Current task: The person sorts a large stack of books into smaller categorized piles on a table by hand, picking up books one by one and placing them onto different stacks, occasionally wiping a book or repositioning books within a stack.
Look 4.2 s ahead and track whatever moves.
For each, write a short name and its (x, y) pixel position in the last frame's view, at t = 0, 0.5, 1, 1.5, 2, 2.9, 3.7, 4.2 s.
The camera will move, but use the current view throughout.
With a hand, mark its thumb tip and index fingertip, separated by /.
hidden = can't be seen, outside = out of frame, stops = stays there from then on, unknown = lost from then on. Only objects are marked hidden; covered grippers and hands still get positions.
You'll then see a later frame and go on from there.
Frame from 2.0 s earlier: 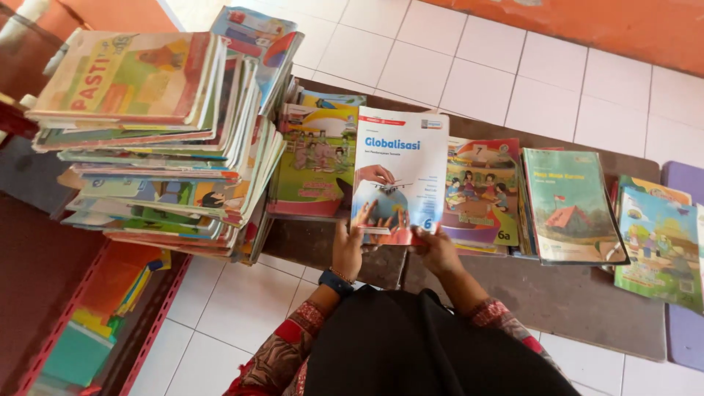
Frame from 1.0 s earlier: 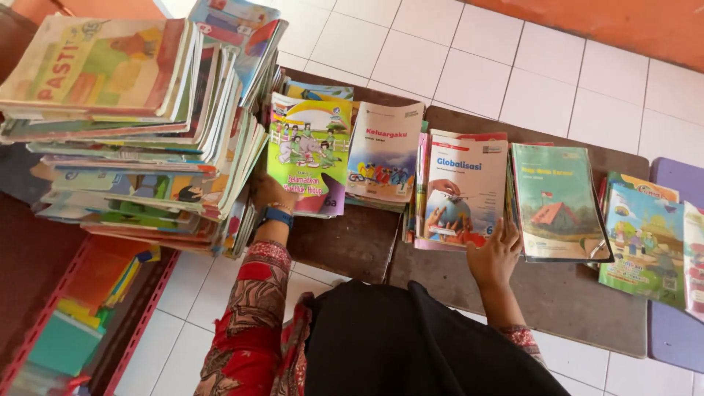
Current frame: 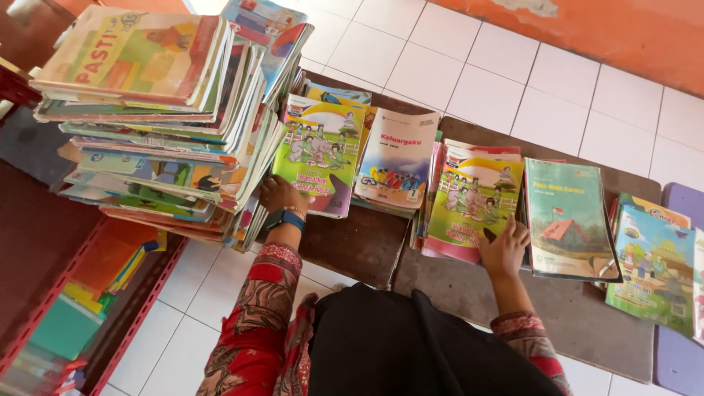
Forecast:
lime green and pink textbook: (319, 155) (319, 153) (320, 154) (370, 173) (474, 204) hidden hidden hidden
lime green and pink textbook: hidden hidden hidden (316, 158) (316, 158) (479, 203) (477, 208) (478, 212)
left hand: (306, 196)/(273, 177) (303, 194)/(269, 174) (301, 178)/(271, 177) (360, 217)/(355, 203) (316, 192)/(277, 180) (338, 195)/(323, 182) (304, 195)/(274, 184) (297, 191)/(285, 181)
right hand: (484, 237)/(511, 215) (462, 243)/(481, 224) (455, 249)/(469, 231) (426, 248)/(435, 232) (483, 233)/(509, 224) (490, 243)/(500, 242) (471, 263)/(496, 241) (456, 260)/(471, 243)

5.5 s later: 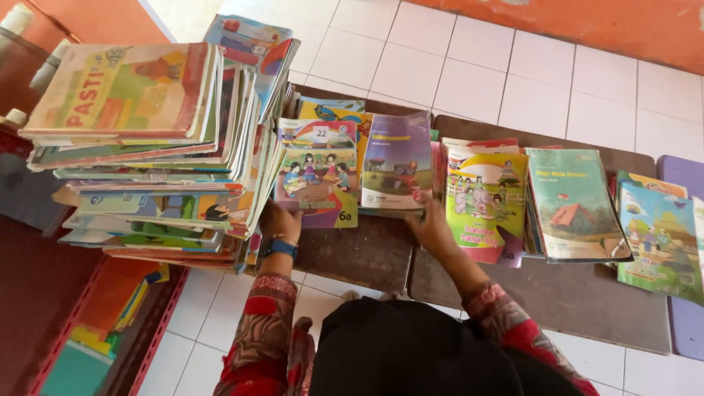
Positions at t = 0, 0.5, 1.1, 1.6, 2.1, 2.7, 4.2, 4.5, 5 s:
Wirausaha 6a textbook with 22 sticker: (317, 173) (320, 186) (377, 207) (475, 198) (485, 201) stops
yellow 36 Dongeng Pilihan book: (330, 111) (330, 111) (330, 111) (307, 154) (327, 158) (416, 199) (446, 212) (424, 210) (515, 192)
left hand: (300, 214)/(273, 200) (299, 230)/(289, 212) (341, 256)/(345, 242) (311, 188)/(282, 174) (298, 193)/(288, 184) (357, 243)/(355, 238) (332, 243)/(332, 242) (313, 242)/(316, 240) (297, 246)/(300, 245)
right hand: (403, 215)/(417, 195) (387, 267)/(393, 249) (402, 255)/(408, 241) (487, 253)/(517, 224) (468, 263)/(484, 245) (417, 258)/(423, 245) (465, 273)/(475, 265) (433, 274)/(435, 260) (544, 262)/(549, 252)

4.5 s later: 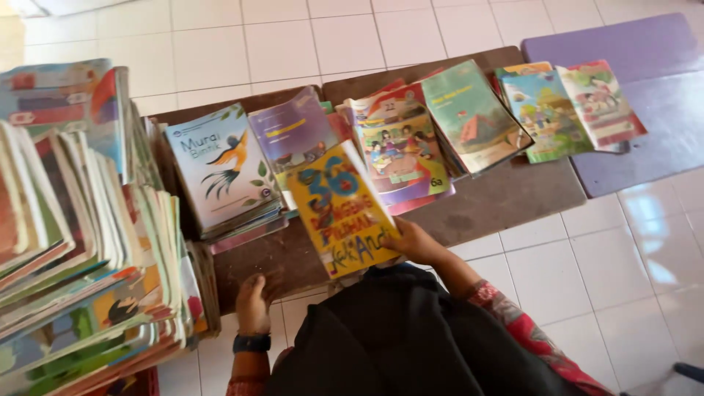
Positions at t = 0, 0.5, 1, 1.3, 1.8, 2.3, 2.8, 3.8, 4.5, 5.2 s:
yellow 36 Dongeng Pilihan book: (342, 210) (416, 144) (462, 131) (482, 133) (482, 133) hidden hidden hidden hidden hidden
pale blue Murai Bintik book: (221, 165) (221, 165) (221, 165) (214, 183) (420, 94) (459, 121) (465, 123) hidden hidden hidden
dark Si Cemong Coak book: hidden hidden hidden hidden (206, 191) (206, 191) (205, 183) (475, 95) (470, 122) (470, 158)
left hand: (260, 279)/(262, 274) (247, 291)/(250, 287) (223, 226)/(176, 241) (202, 225)/(187, 221) (386, 186)/(362, 164) (228, 225)/(177, 240) (211, 223)/(171, 224) (326, 195)/(319, 185) (216, 224)/(178, 239) (233, 214)/(226, 216)
right hand: (386, 244)/(381, 229) (468, 181)/(468, 170) (490, 162)/(504, 132) (477, 159)/(478, 143) (440, 156)/(449, 141) (481, 149)/(506, 133) (459, 158)/(469, 139) (470, 169)/(476, 152) (482, 152)/(488, 151) (428, 203)/(433, 181)

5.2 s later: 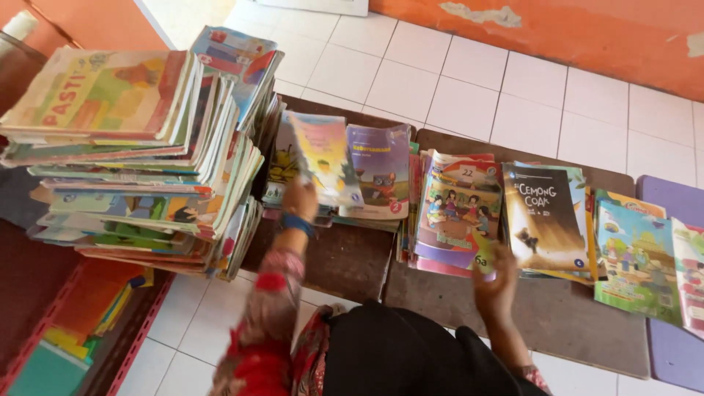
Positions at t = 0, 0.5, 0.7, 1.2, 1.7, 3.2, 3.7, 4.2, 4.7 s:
pink and yellow Karena Anggrek Ibu book: (322, 160) (582, 192) (565, 217) (551, 220) hidden hidden hidden hidden hidden
white Buldoser Beti book: hidden (309, 158) (309, 158) (320, 150) (579, 203) (543, 212) hidden hidden hidden
green Abdul dan Harimau book: hidden hidden hidden hidden (307, 159) (464, 181) (520, 193) (559, 184) (581, 195)
left hand: (313, 184)/(308, 183) (395, 198)/(386, 195) (314, 179)/(274, 169) (299, 173)/(291, 164) (414, 225)/(409, 216) (377, 187)/(365, 181) (308, 187)/(261, 165) (293, 171)/(261, 165) (302, 181)/(260, 172)
right hand: (475, 263)/(490, 246) (517, 267)/(517, 265) (553, 257)/(550, 254) (499, 266)/(513, 258) (507, 253)/(498, 244) (458, 242)/(459, 230) (490, 264)/(502, 247) (526, 257)/(544, 241) (563, 253)/(572, 246)

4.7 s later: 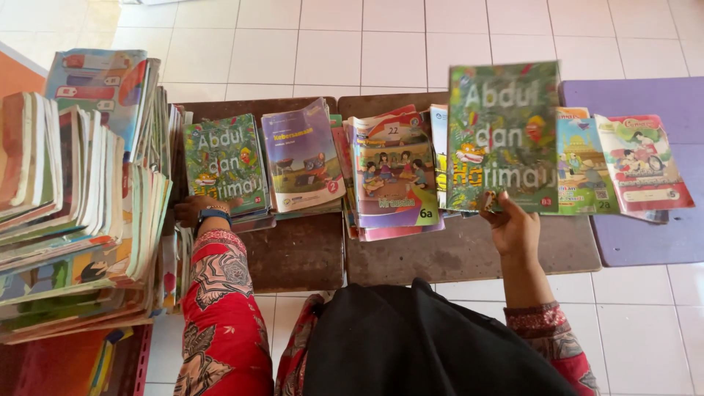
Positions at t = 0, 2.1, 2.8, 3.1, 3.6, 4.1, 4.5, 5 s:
green Abdul dan Harimau book: (227, 165) (501, 194) hidden hidden hidden hidden hidden hidden
white Putri Ikan dan Parana book: hidden (450, 177) (492, 156) (492, 156) (492, 156) (493, 156) (497, 156) (558, 117)
dark Si Cemong Coak book: hidden (228, 170) (228, 170) (228, 170) (232, 163) (237, 166) (263, 160) (445, 141)
left hand: (238, 198)/(189, 202) (368, 243)/(363, 229) (240, 203)/(194, 204) (240, 203)/(181, 199) (239, 204)/(183, 196) (226, 198)/(212, 197) (253, 207)/(237, 193) (413, 181)/(409, 174)
right hand: (506, 195)/(513, 185) (431, 262)/(417, 259) (513, 214)/(517, 210) (496, 217)/(509, 205) (440, 180)/(466, 157) (453, 179)/(451, 157) (472, 186)/(459, 171) (573, 160)/(574, 128)

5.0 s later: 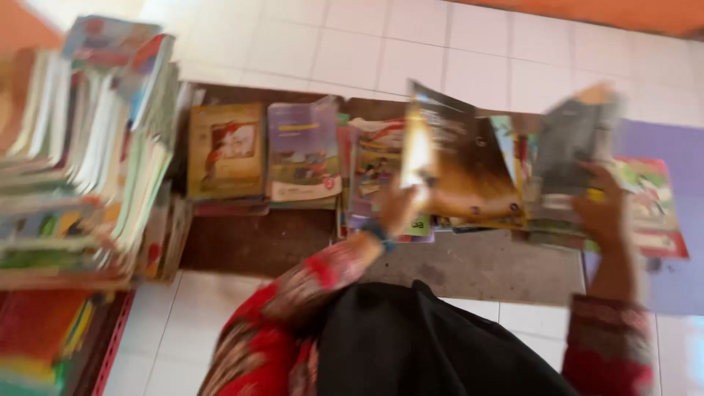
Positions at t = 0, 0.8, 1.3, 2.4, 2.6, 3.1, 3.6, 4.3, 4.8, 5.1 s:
white Putri Ikan dan Parana book: (574, 160) (504, 184) (504, 180) (504, 180) (504, 180) (504, 180) (512, 178) (525, 163) (563, 174) (581, 176)
dark Si Cemong Coak book: (456, 160) hidden hidden hidden hidden hidden hidden (483, 176) hidden hidden
ochre Fena book: (227, 151) (227, 151) (211, 143) (394, 194) (406, 197) (390, 197) stops
dark Si Cemong Coak book: hidden hidden hidden (250, 144) (250, 144) (247, 140) (250, 142) (431, 169) (479, 178) (480, 187)
left hand: (417, 191)/(415, 185) (246, 169)/(209, 153) (240, 174)/(198, 167) (285, 165)/(269, 154) (254, 176)/(211, 164) (230, 166)/(199, 160) (233, 166)/(217, 156) (414, 201)/(402, 188) (436, 201)/(428, 192) (452, 221)/(438, 211)
right hand: (580, 204)/(587, 172) (456, 207)/(457, 174) (452, 213)/(468, 180) (422, 231)/(435, 227) (426, 243)/(440, 245) (451, 197)/(488, 179) (482, 199)/(474, 180) (516, 204)/(521, 170) (577, 211)/(581, 171) (574, 211)/(589, 173)

